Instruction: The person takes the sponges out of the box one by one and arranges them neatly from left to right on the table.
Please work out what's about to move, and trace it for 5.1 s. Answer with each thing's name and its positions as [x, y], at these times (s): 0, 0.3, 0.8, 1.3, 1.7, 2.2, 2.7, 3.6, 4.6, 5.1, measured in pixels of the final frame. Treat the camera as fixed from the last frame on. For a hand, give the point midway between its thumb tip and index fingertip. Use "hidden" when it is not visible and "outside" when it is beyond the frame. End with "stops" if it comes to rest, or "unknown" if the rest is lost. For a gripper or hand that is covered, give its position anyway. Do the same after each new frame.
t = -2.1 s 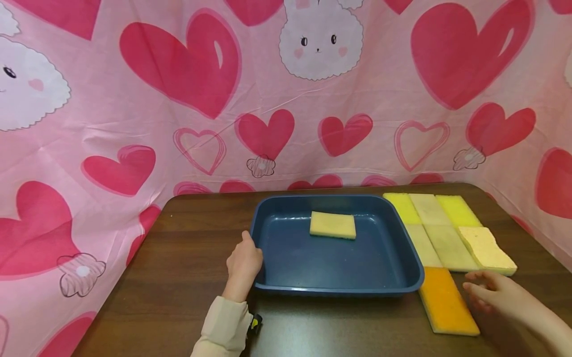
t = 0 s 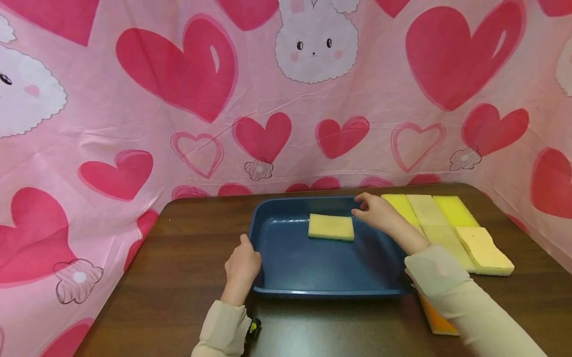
right hand: [355, 207] [351, 208] [341, 219] [341, 224] [341, 223] [338, 220] [338, 225] [336, 232] [336, 231] [336, 227]

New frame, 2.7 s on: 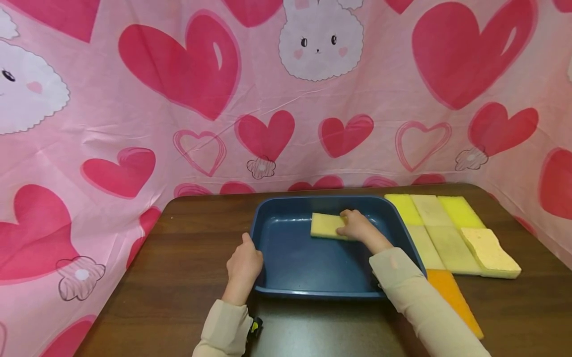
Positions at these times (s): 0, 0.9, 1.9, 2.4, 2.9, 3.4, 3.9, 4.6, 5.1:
yellow sponge with green underside: [333, 226] [332, 232] [334, 232] [335, 230] [334, 230] [336, 225] [336, 220] [337, 210] [341, 202]
right hand: [340, 225] [339, 232] [339, 231] [339, 226] [339, 222] [342, 217] [342, 213] [345, 204] [353, 197]

